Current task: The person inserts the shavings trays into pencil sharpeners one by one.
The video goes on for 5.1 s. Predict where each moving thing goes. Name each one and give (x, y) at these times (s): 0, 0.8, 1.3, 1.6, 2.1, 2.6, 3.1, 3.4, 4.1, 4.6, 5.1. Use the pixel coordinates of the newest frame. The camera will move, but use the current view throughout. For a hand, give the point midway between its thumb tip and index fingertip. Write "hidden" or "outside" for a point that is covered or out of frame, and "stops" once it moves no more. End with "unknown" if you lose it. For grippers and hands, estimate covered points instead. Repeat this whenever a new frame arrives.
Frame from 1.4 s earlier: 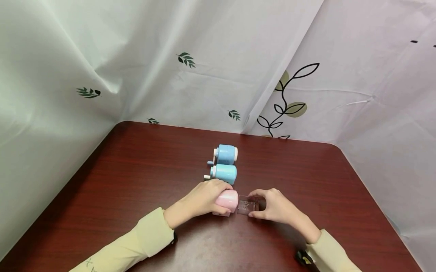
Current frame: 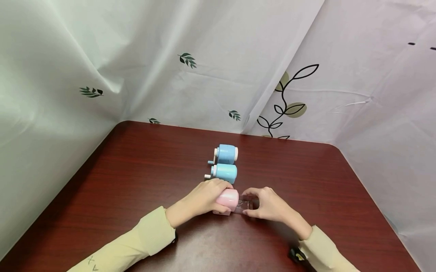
right hand: (240, 207) (238, 206) (238, 207) (238, 208) (238, 209) (237, 209) (234, 209) (233, 209) (231, 208) (232, 205) (236, 208)

